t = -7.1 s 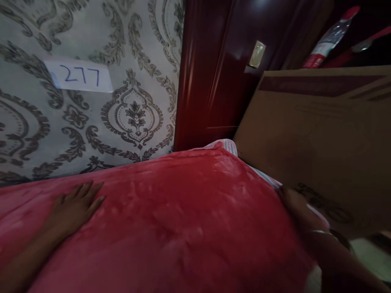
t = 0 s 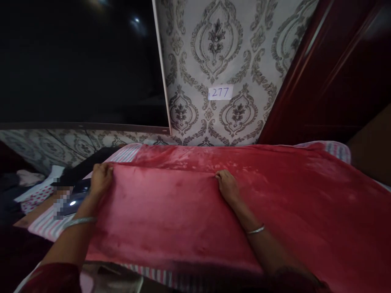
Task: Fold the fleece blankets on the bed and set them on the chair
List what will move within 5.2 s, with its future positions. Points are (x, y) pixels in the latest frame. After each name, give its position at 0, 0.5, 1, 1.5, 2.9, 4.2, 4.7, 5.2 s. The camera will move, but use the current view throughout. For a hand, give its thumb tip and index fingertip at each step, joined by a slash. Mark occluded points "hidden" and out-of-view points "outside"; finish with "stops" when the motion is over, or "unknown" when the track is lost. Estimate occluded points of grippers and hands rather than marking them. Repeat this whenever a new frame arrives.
red fleece blanket: (226, 208) (227, 204) (218, 204) (218, 198) (236, 206) (252, 226) (271, 195) (245, 200)
left hand: (111, 168)/(113, 167) (117, 174)/(118, 176) unknown
right hand: (217, 175)/(214, 178) (215, 178)/(212, 182) (214, 176)/(210, 178) (228, 173)/(225, 168) (260, 186)/(258, 188) (309, 173)/(301, 172) unknown

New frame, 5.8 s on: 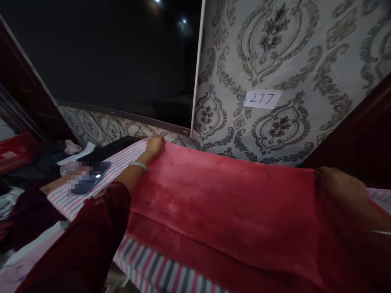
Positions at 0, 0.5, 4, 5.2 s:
red fleece blanket: (250, 216) (253, 222) (282, 256) (277, 262)
left hand: (163, 144)/(164, 142) (141, 180)/(139, 181) (124, 197)/(116, 202) (119, 209)/(102, 212)
right hand: (315, 174)/(312, 176) (272, 247)/(261, 232) outside outside

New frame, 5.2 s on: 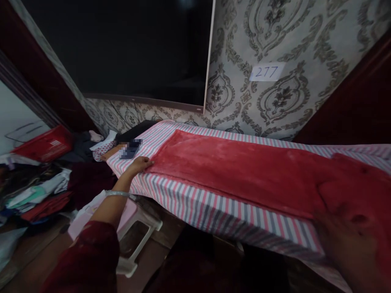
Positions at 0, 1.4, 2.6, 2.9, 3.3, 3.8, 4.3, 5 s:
red fleece blanket: (266, 177) (268, 173) (257, 168) (252, 170) (255, 169) (258, 170) (247, 162) (206, 165)
right hand: (319, 220)/(309, 216) (261, 199)/(249, 190) (196, 176)/(191, 164) (193, 182)/(187, 169) (193, 181)/(187, 167) (193, 181)/(188, 169) (194, 182)/(187, 171) (191, 140)/(192, 138)

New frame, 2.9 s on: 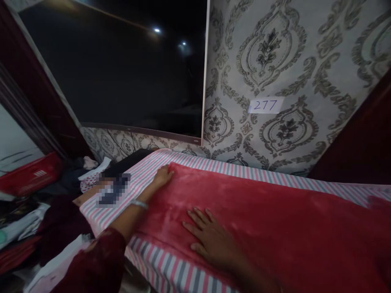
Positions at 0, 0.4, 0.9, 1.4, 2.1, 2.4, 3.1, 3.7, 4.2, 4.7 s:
red fleece blanket: (275, 232) (278, 226) (284, 232) (269, 228) (208, 215) (199, 212) (195, 210) (193, 210) (214, 212) (239, 214)
left hand: (172, 173)/(170, 167) (173, 162)/(172, 163) (170, 167)/(167, 169) (153, 197)/(148, 198) (138, 217)/(140, 204) (128, 213)/(135, 199) (124, 204)/(120, 195) (122, 206)/(120, 195) unknown
right hand: (191, 248)/(183, 224) (191, 248)/(183, 222) (191, 247)/(184, 223) (193, 248)/(184, 226) (190, 175)/(192, 171) (187, 167)/(187, 167) (176, 166)/(178, 167) (170, 166)/(170, 163) (179, 225)/(176, 206) outside/(266, 261)

